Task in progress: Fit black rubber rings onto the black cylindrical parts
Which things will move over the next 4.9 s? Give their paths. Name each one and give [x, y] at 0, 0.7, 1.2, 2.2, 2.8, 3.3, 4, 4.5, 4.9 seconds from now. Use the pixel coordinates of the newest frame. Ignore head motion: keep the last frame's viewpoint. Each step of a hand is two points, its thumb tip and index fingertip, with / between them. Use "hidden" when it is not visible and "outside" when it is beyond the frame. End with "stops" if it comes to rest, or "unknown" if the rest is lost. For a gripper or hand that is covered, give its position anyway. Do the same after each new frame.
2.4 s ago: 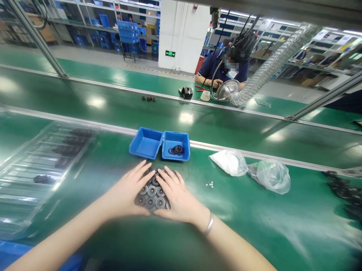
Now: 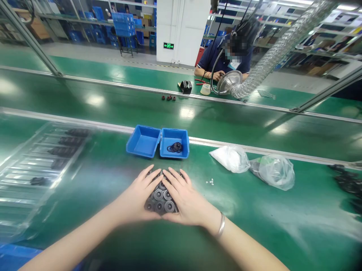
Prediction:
cluster of black cylindrical parts: [161, 197] [173, 196] stops
bunch of black rubber rings: hidden hidden [176, 146] [172, 146] [172, 142] [160, 154] [161, 160] [159, 165] [157, 168]
left hand: [160, 217]/[164, 176] [168, 186]/[167, 160] [145, 165]/[146, 153] [145, 164]/[147, 154] [147, 166]/[149, 156] [165, 161]/[160, 145] [162, 162]/[164, 157] [159, 164]/[162, 159] [159, 167]/[161, 156]
right hand: [164, 218]/[161, 179] [185, 178]/[182, 158] [179, 149]/[174, 144] [176, 146]/[172, 144] [174, 143]/[169, 139] [163, 156]/[160, 148] [163, 162]/[158, 156] [164, 160]/[165, 160] [168, 160]/[166, 157]

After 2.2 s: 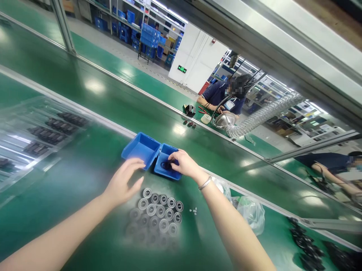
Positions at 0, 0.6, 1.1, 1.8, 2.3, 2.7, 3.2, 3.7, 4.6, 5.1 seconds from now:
cluster of black cylindrical parts: [158, 215] [158, 215] [158, 215] [158, 215] [158, 215] [158, 215] [158, 215] [157, 219] [176, 221] [172, 218]
bunch of black rubber rings: [169, 163] [170, 160] [161, 172] [159, 178] [155, 183] [153, 185] [145, 181] [136, 184] [111, 221] [71, 217]
left hand: [140, 177]/[146, 167] [141, 180]/[147, 170] [166, 182]/[162, 163] [160, 181]/[162, 175] [156, 182]/[159, 176] [156, 186]/[159, 173] [149, 180]/[151, 175] [136, 183]/[139, 181] [103, 222]/[115, 222] [76, 214]/[84, 208]
right hand: [172, 164]/[169, 162] [172, 162]/[168, 156] [163, 175]/[161, 165] [160, 181]/[156, 173] [162, 179]/[162, 178] [165, 179]/[163, 176] [163, 189]/[162, 180] [125, 248]/[132, 213] [133, 253]/[137, 217] [96, 233]/[99, 207]

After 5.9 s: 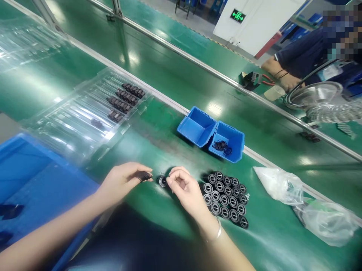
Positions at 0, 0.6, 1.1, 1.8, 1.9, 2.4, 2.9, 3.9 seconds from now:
black cylindrical part: [162, 181] [164, 180] [166, 181] [167, 179] [167, 179] [169, 178] [167, 178] [168, 165]
left hand: [145, 176]/[152, 173] [149, 199]/[164, 197] [154, 198]/[161, 196] [156, 200]/[162, 198] [155, 199]/[161, 197] [156, 199]/[164, 193] [152, 198]/[158, 197] [156, 182]/[164, 181]
right hand: [168, 179]/[169, 184] [168, 179]/[171, 183] [165, 174]/[163, 175] [170, 174]/[163, 173] [170, 173]/[163, 173] [173, 173]/[166, 172] [172, 175]/[165, 173] [176, 179]/[174, 166]

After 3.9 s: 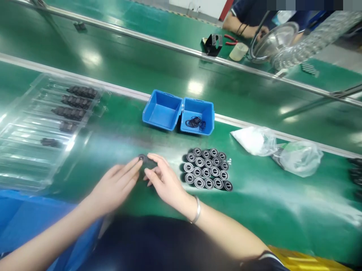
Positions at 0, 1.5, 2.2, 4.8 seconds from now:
black cylindrical part: [142, 159] [144, 150] stops
left hand: [132, 180]/[143, 176] [136, 181]/[145, 178] [132, 198]/[145, 191] [148, 200]/[164, 198]
right hand: [149, 170]/[146, 159] [142, 181]/[144, 185] [150, 173]/[153, 178] [154, 173]/[149, 176]

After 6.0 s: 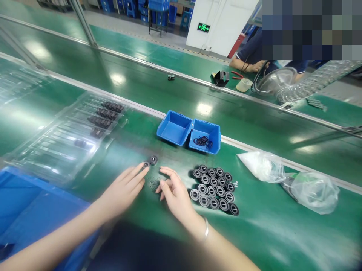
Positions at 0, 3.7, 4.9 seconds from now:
black cylindrical part: hidden [177, 191] [164, 181]
left hand: [140, 186]/[146, 184] [156, 197]/[162, 190] [151, 195]/[159, 192]
right hand: [163, 182]/[160, 173] [189, 204]/[191, 184] [168, 179]/[170, 185]

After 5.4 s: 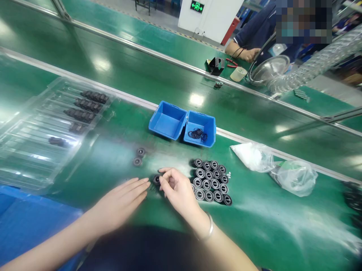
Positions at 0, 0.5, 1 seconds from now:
right hand: [161, 178]/[164, 184] [159, 179]/[162, 184] [149, 177]/[154, 179]

